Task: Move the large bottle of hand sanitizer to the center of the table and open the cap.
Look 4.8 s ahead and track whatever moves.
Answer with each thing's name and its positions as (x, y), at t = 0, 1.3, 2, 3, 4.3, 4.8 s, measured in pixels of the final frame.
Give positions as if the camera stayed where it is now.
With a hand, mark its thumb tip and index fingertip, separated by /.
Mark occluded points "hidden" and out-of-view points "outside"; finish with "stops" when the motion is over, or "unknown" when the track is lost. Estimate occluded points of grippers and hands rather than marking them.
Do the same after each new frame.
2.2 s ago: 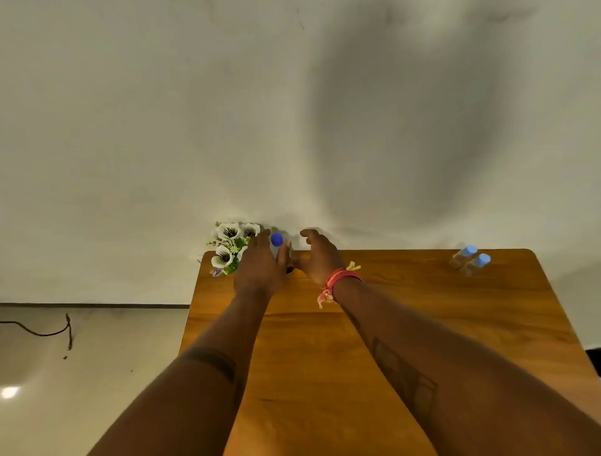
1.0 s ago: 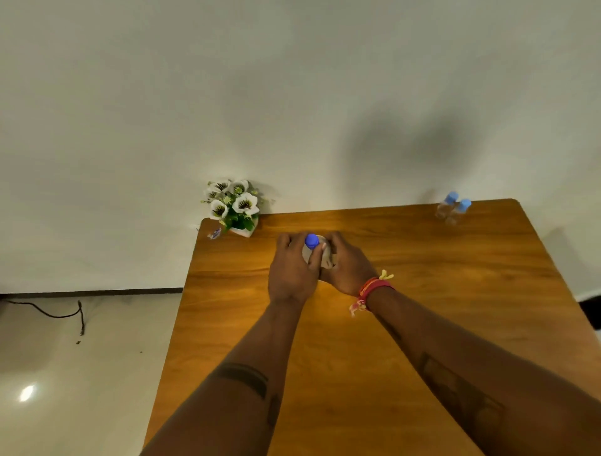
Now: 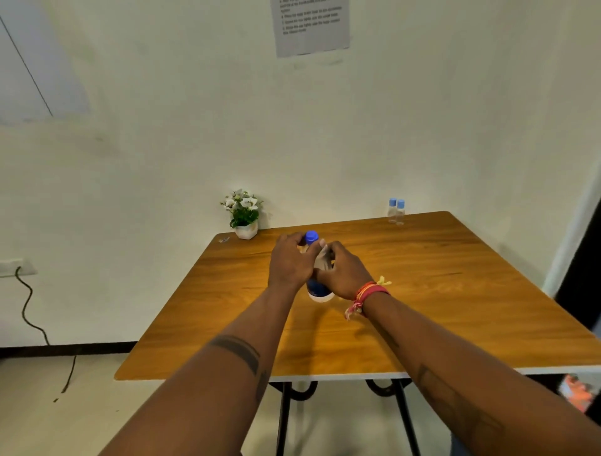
large clear sanitizer bottle with blue label: (318, 273) (301, 271) stops
dark blue screw cap: (312, 237) (295, 240) stops
left hand: (321, 238)/(310, 235) (304, 253)/(292, 239) (300, 254)/(291, 238) (299, 260)/(292, 241) (299, 257)/(290, 239) (299, 255)/(290, 239)
right hand: (305, 271)/(320, 253) (302, 239)/(307, 228) (294, 240)/(290, 232) stops

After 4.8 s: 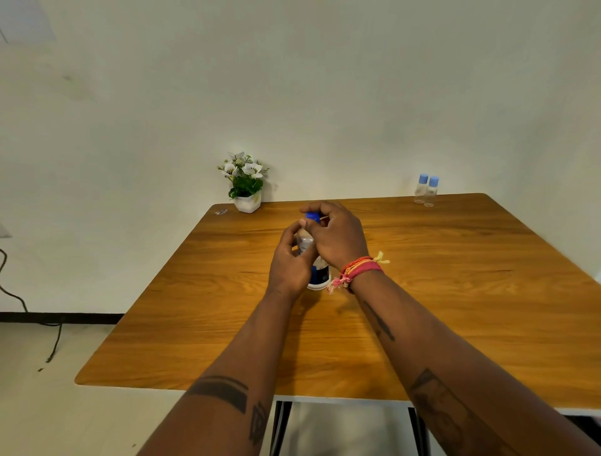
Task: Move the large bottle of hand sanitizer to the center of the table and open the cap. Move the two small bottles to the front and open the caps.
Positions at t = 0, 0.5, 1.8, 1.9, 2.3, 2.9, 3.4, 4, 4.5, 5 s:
dark blue screw cap: (312, 216) (344, 212) (335, 256) stops
small clear bottle: (421, 193) (421, 193) (421, 193) (421, 193) (421, 193) (421, 193) (421, 193) (409, 211) (362, 316) (353, 318)
small clear bottle: (430, 196) (430, 196) (430, 196) (430, 196) (430, 196) (430, 196) (430, 196) (433, 215) (396, 317) (391, 319)
small light blue cap: (424, 179) (424, 179) (424, 179) (424, 179) (424, 179) (424, 179) (424, 179) (412, 198) (366, 294) (354, 295)
small light blue cap: (434, 181) (434, 181) (434, 181) (434, 181) (434, 181) (434, 181) (434, 181) (438, 201) (397, 294) (394, 296)
left hand: (315, 238)/(305, 216) (323, 232)/(308, 214) (330, 236)/(291, 209) (330, 241)/(282, 212) (331, 258)/(296, 245) (417, 215)/(403, 207) (421, 188)/(409, 177) (415, 211)/(410, 200) (372, 314)/(364, 291) (362, 314)/(352, 289)
right hand: (305, 217)/(302, 207) (334, 211)/(346, 204) (347, 253)/(352, 230) (351, 253)/(356, 229) (369, 263)/(377, 242) (436, 223)/(445, 214) (428, 196)/(449, 187) (427, 215)/(432, 203) (387, 317)/(397, 296) (376, 327)/(415, 277)

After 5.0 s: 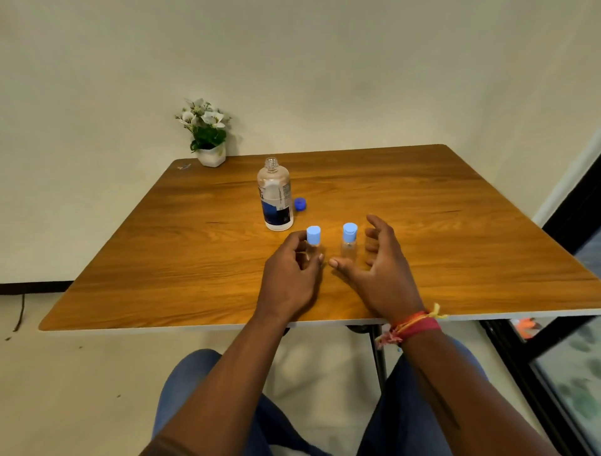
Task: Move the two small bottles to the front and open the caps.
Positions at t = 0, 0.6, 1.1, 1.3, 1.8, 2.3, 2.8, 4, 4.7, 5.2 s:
small clear bottle: (313, 256) (279, 257) (279, 261) (280, 259) (281, 262) (281, 261) (280, 261) (253, 251) stops
small light blue cap: (314, 234) (281, 232) (286, 238) (286, 235) (286, 238) (287, 237) (286, 237) (278, 254) stops
left hand: (321, 251)/(312, 229) (278, 254)/(282, 236) (277, 253)/(283, 233) (279, 251)/(283, 233) (278, 253)/(284, 234) (280, 253)/(282, 232) (279, 253)/(283, 233) (254, 252)/(247, 233) (254, 254)/(236, 242) (348, 245)/(338, 223)
right hand: (332, 260)/(370, 215) (270, 237)/(289, 235) (270, 241)/(289, 230) (275, 238)/(282, 222) (270, 240)/(290, 227) (280, 240)/(285, 230) (278, 241)/(288, 218) (278, 259)/(271, 238) (295, 256)/(299, 233) (344, 231)/(365, 212)

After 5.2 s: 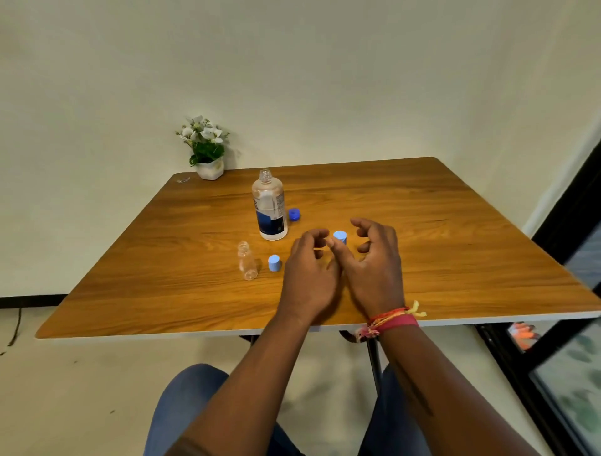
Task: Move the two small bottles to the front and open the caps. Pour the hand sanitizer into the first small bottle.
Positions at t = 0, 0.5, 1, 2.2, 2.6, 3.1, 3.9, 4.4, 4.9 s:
small light blue cap: (340, 238) (339, 240) (340, 242) (339, 241) (339, 240) (339, 239) (352, 248) stops
left hand: (338, 251)/(329, 231) (337, 254)/(342, 242) (334, 256)/(341, 245) (334, 255)/(341, 247) (335, 256)/(341, 246) (337, 255)/(342, 246) (347, 262)/(340, 243) (347, 258)/(335, 238) (322, 243)/(301, 215)
right hand: (333, 237)/(353, 219) (330, 246)/(341, 228) (329, 246)/(345, 233) (331, 244)/(341, 236) (334, 245)/(339, 236) (337, 243)/(334, 231) (350, 251)/(354, 245) (367, 246)/(365, 228) (350, 228)/(348, 211)

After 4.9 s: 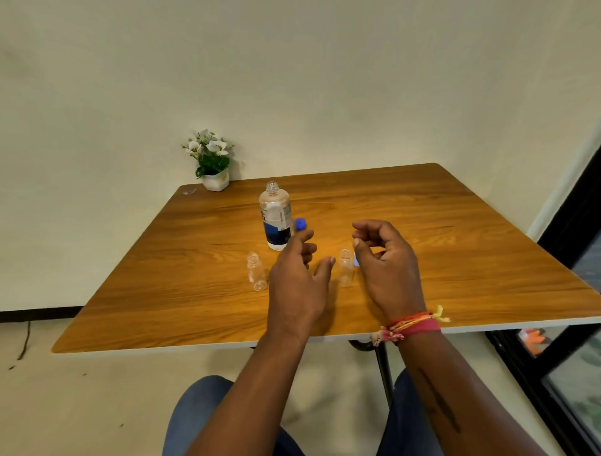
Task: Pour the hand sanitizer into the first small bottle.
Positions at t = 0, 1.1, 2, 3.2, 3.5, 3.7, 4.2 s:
large clear sanitizer bottle with blue label: (276, 218) (271, 216) (275, 192) (323, 198) (322, 195) stops
small clear bottle: (256, 272) (256, 272) (232, 204) (277, 221) stops
left hand: (332, 254)/(310, 226) (241, 235)/(243, 231) (246, 207)/(236, 196) (288, 223)/(271, 198) (289, 223)/(273, 198) (291, 223)/(275, 197) (290, 224)/(277, 203)
right hand: (358, 239)/(356, 222) (255, 219)/(284, 202) (262, 217)/(272, 164) (325, 223)/(310, 163) (327, 219)/(310, 160) (329, 217)/(312, 158) (330, 213)/(309, 156)

